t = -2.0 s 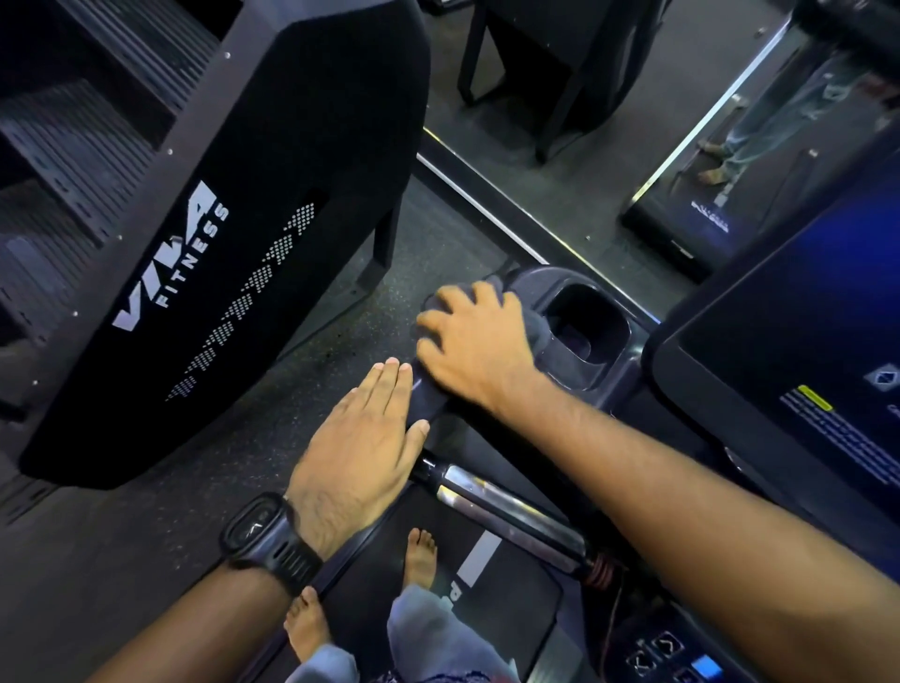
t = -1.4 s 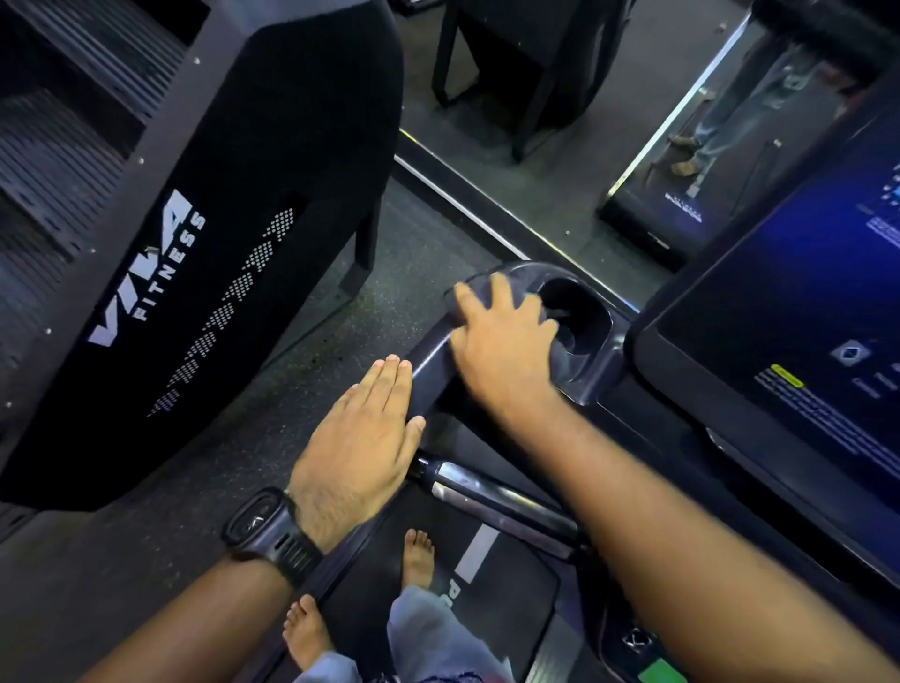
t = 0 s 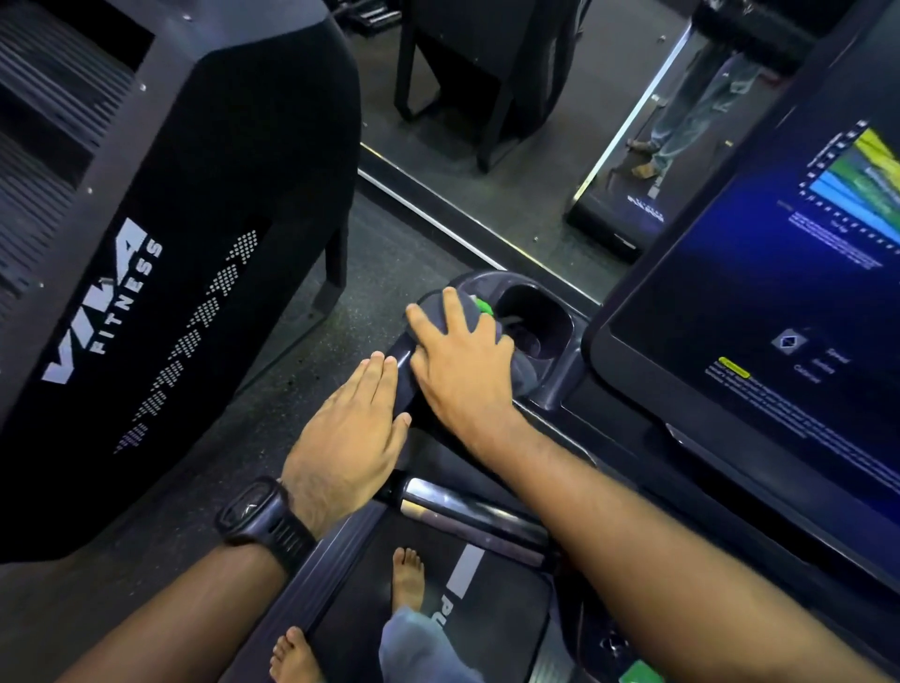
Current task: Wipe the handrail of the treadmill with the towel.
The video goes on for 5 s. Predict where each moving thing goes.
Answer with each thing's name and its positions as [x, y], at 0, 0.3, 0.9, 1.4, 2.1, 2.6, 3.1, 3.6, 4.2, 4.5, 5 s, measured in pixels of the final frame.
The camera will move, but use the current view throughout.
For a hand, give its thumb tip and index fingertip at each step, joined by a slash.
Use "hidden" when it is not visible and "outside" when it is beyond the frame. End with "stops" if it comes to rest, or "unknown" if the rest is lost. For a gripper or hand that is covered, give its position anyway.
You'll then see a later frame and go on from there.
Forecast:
dark gray towel: [474, 338] [474, 321] [479, 302] [443, 329] [489, 354] [502, 344] [486, 346] [501, 284] [492, 283] [484, 292] [506, 372]
left hand: [405, 409]/[387, 354] [412, 400]/[395, 343] [402, 400]/[373, 340] [373, 442]/[318, 375] [392, 428]/[377, 363] [411, 409]/[400, 345] [416, 405]/[405, 342] [418, 400]/[407, 338] [420, 395]/[409, 334] [418, 397]/[407, 337] [415, 400]/[407, 342]
right hand: [423, 344]/[419, 301] [423, 322]/[420, 286] [419, 315]/[416, 283] [389, 335]/[385, 317] [455, 396]/[446, 331] [473, 362]/[458, 304] [454, 367]/[435, 313] [477, 301]/[452, 249] [459, 292]/[459, 254] [463, 314]/[465, 271] [485, 413]/[457, 348]

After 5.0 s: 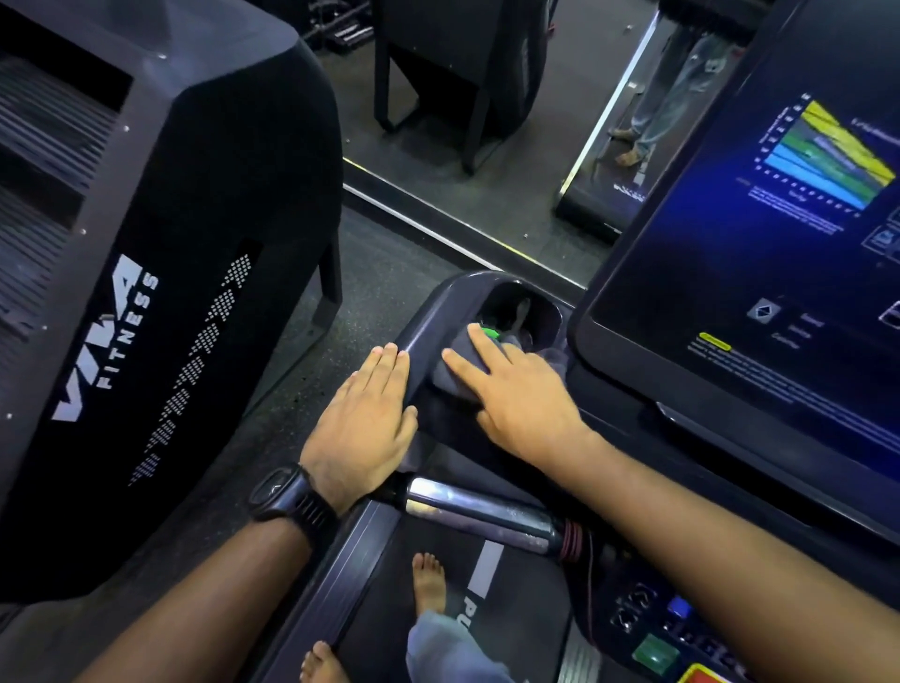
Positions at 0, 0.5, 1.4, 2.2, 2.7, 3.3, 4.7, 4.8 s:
dark gray towel: [499, 369] [495, 344] [496, 307] [513, 319] [514, 334] [508, 360] [515, 312] [516, 320]
left hand: [412, 405]/[399, 349] [411, 409]/[399, 353] [425, 378]/[419, 315] [426, 381]/[426, 321] [424, 382]/[429, 324] [424, 381]/[428, 323] [433, 374]/[438, 316] [434, 373]/[438, 316]
right hand: [482, 412]/[449, 351] [465, 367]/[467, 309] [466, 311]/[493, 269] [484, 332]/[501, 312] [508, 369]/[493, 313] [482, 391]/[471, 333] [494, 332]/[504, 315] [500, 342]/[500, 319]

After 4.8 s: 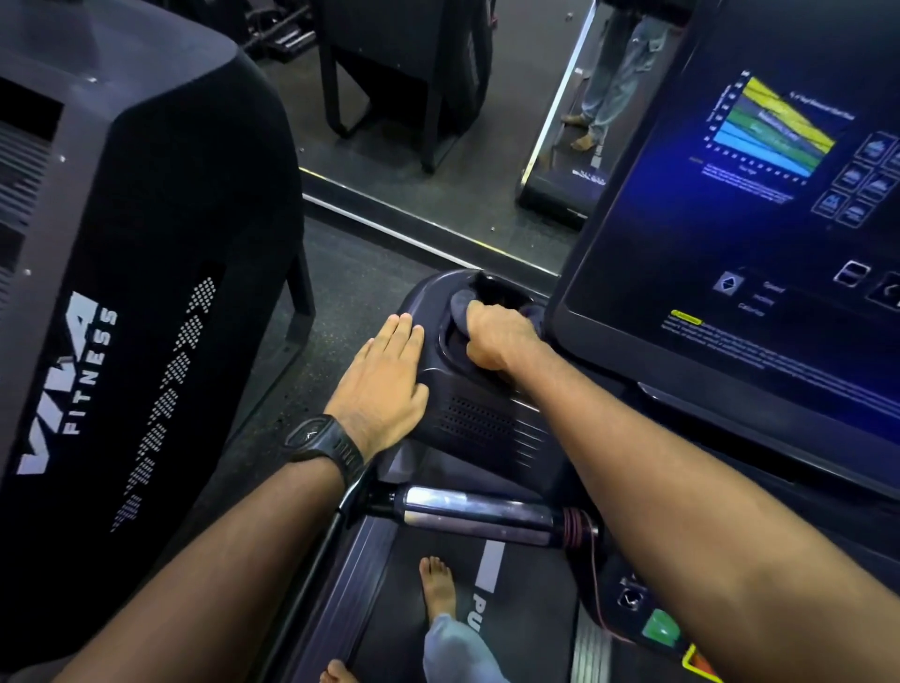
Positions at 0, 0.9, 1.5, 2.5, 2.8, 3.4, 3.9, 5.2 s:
dark gray towel: [492, 315] [511, 299] [503, 294] [501, 316] [502, 269] [513, 291] [506, 327] [516, 301]
right hand: [479, 340]/[477, 317] [491, 328]/[491, 318] [490, 298]/[505, 276] [491, 346]/[479, 319] [474, 301]/[470, 268] [490, 328]/[480, 300] [469, 326]/[476, 311] [486, 340]/[488, 312]

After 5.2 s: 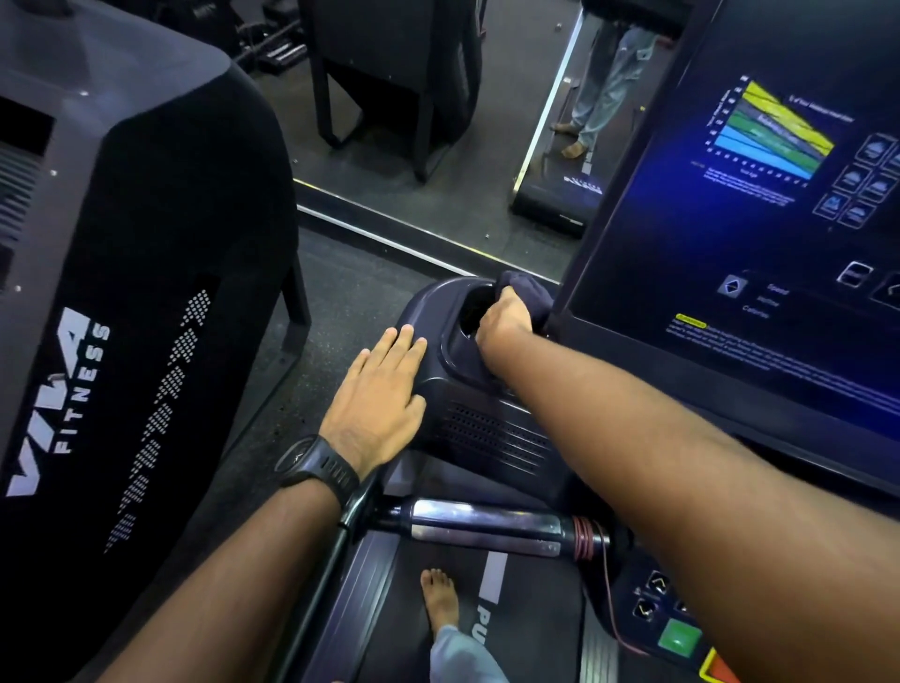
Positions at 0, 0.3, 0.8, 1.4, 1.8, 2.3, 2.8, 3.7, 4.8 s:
dark gray towel: [517, 307] [529, 315] [505, 381] [508, 408] [509, 415] [476, 419] [511, 435] [442, 319] [500, 432]
left hand: [414, 387]/[420, 328] [415, 388]/[420, 328] [414, 400]/[418, 341] [394, 434]/[399, 367] [392, 436]/[393, 369] [393, 440]/[391, 371] [393, 443]/[390, 371] [395, 444]/[380, 369] [385, 459]/[370, 385]
right hand: [488, 347]/[490, 319] [498, 363]/[514, 343] [486, 408]/[486, 346] [494, 467]/[444, 421] [506, 472]/[445, 444] [472, 472]/[423, 445] [509, 474]/[456, 478] [404, 326]/[412, 291] [506, 462]/[454, 465]

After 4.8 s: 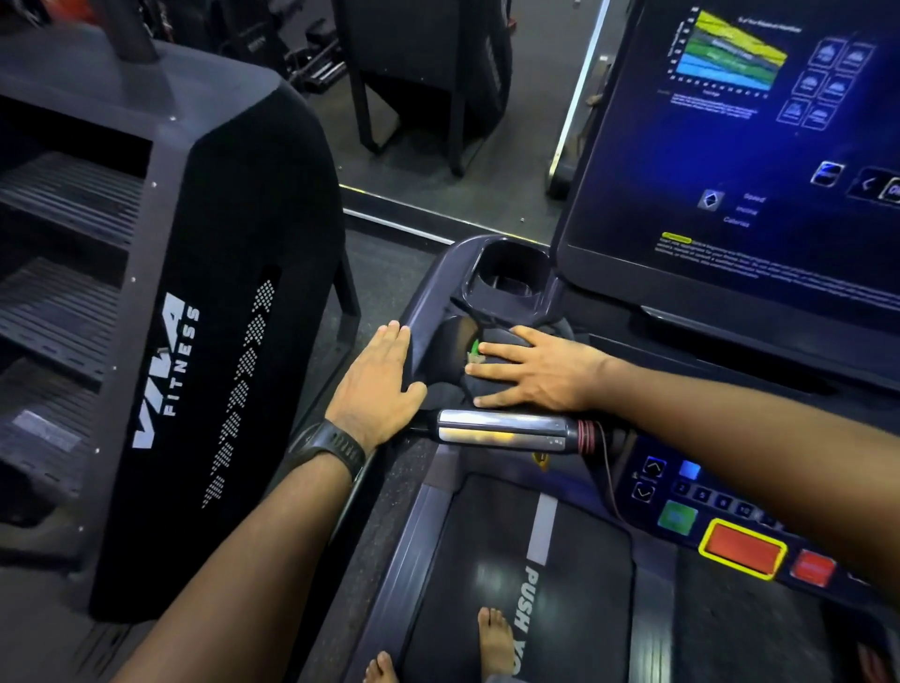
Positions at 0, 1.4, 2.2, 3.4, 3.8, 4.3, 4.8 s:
dark gray towel: [517, 360] [488, 348] [453, 366] [460, 410] [470, 417] [474, 422] [488, 428]
left hand: [416, 377]/[401, 319] [417, 377]/[405, 317] [398, 405]/[391, 338] [392, 421]/[388, 352] [389, 417]/[391, 354] [394, 422]/[395, 360] [394, 426]/[395, 361]
right hand: [523, 387]/[478, 390] [481, 378]/[437, 369] [431, 367]/[452, 330] [415, 421]/[440, 365] [413, 411]/[438, 386] [421, 414]/[443, 412] [437, 392]/[460, 403]

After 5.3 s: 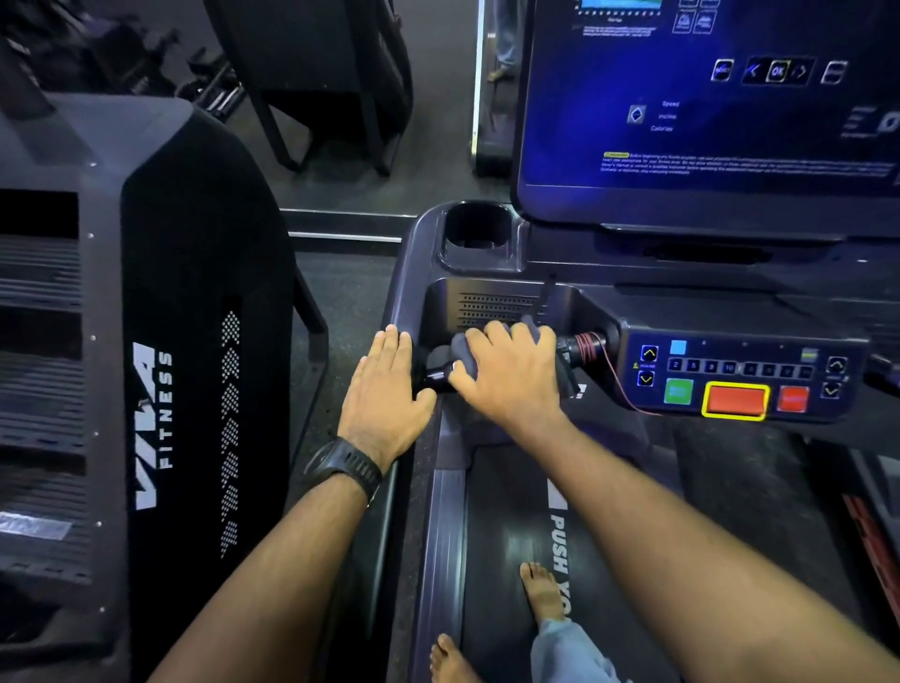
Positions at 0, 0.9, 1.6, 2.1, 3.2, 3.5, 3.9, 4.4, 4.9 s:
dark gray towel: [509, 359] [541, 348] [559, 352] [506, 358] [535, 345] [508, 364] [481, 370] [509, 368] [533, 362]
right hand: [464, 358]/[486, 354] [502, 345]/[524, 345] [504, 334]/[526, 342] [453, 339]/[472, 348] [497, 369]/[504, 329] [491, 387]/[443, 379] [481, 408]/[446, 403] [505, 411]/[473, 399] [540, 399]/[517, 398]

